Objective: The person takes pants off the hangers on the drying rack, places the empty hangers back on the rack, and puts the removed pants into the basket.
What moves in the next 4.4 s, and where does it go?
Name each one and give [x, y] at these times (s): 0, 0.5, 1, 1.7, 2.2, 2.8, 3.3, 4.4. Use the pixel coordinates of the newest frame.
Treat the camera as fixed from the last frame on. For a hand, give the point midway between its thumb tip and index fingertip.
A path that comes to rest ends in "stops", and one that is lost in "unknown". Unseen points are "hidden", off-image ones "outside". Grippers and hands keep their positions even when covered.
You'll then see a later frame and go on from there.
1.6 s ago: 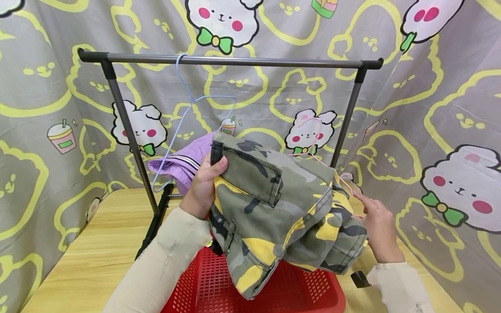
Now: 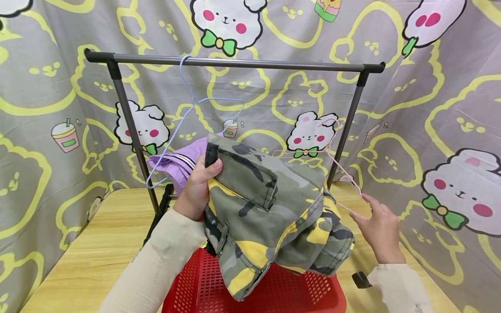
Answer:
camouflage pants: [272, 214] [273, 217] [270, 218] [268, 218] [270, 220] [268, 221] [266, 221] [260, 232]
pink hanger: [325, 170] [325, 170] [326, 167] [328, 160] [334, 153] [338, 145] [341, 140] [345, 122]
left hand: [225, 156] [228, 160] [229, 163] [227, 163] [229, 167] [227, 167] [226, 167] [232, 179]
right hand: [360, 206] [361, 205] [362, 202] [366, 197] [372, 193] [376, 190] [378, 187] [383, 169]

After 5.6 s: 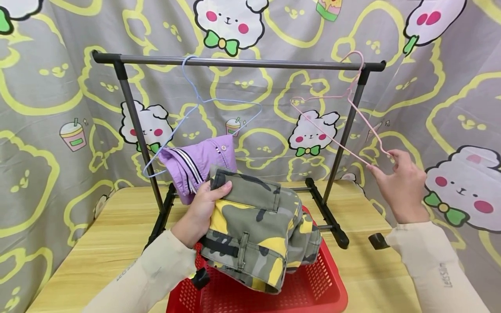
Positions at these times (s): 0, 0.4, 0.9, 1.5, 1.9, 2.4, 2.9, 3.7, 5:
camouflage pants: [258, 230] [257, 233] [256, 238] [255, 243] [253, 248] [249, 253] [246, 255] stops
pink hanger: [343, 119] [341, 121] [340, 124] [338, 125] [337, 125] [336, 125] [337, 126] stops
left hand: [232, 183] [231, 185] [231, 193] [230, 200] [232, 206] [229, 216] [226, 222] [214, 235] [219, 197]
right hand: [382, 159] [381, 159] [379, 162] [378, 162] [379, 162] [380, 165] [380, 167] [383, 169] [376, 175]

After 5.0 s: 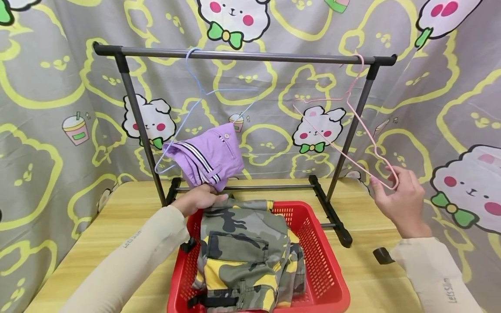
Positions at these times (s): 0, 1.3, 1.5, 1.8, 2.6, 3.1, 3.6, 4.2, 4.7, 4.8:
camouflage pants: [247, 254] [249, 250] [249, 249] [250, 246] [251, 262] [254, 262] stops
left hand: [222, 194] [231, 195] [227, 187] [236, 183] [255, 234] [261, 259] stops
right hand: [383, 175] [384, 178] [386, 178] [386, 178] [382, 180] [383, 180] [375, 176] [363, 149] [354, 138] [351, 138]

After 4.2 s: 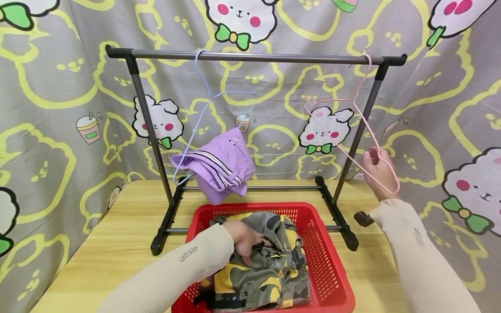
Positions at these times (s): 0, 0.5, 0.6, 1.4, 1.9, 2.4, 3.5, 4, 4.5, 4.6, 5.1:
purple pants: [218, 164] [218, 164] [218, 164] [218, 164] [218, 164] [218, 164] [215, 164] [204, 166] [207, 169] [206, 168] [201, 166]
left hand: [263, 260] [263, 260] [263, 260] [264, 258] [261, 224] [216, 146] [173, 150] [164, 144] [164, 142] [164, 142] [160, 139]
right hand: [371, 150] [362, 139] [359, 139] [350, 146] stops

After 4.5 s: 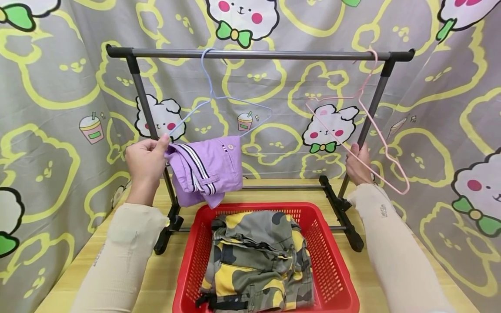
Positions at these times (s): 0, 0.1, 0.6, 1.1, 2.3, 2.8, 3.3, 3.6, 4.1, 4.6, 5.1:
blue hanger: [214, 121] [214, 120] [209, 119] [213, 114] [219, 109] [224, 117] [223, 120] [223, 122] [224, 123] stops
left hand: [165, 142] [164, 142] [161, 139] [160, 134] [160, 131] [163, 134] [163, 137] [165, 138] [165, 140] [166, 142] [167, 144]
right hand: [355, 146] [356, 146] [355, 146] [354, 145] [353, 149] [354, 149] [364, 148] [359, 150] [335, 151] [308, 158] [289, 161]

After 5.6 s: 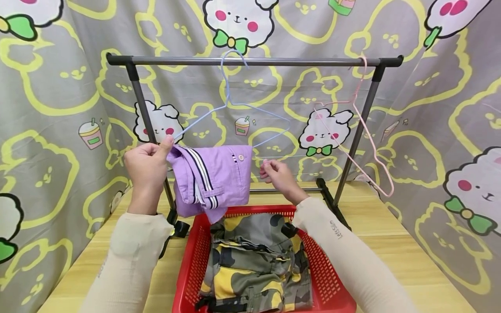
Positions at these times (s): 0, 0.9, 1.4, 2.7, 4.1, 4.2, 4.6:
blue hanger: [228, 126] [237, 132] [237, 135] [230, 133] [230, 131] [231, 132] [235, 134]
purple pants: [212, 180] [219, 183] [220, 185] [217, 178] [220, 178] [220, 177] [224, 175]
left hand: [169, 147] [175, 154] [176, 156] [174, 154] [176, 157] [177, 157] [179, 164]
right hand: [262, 166] [242, 169] [238, 169] [236, 159] [240, 158] stops

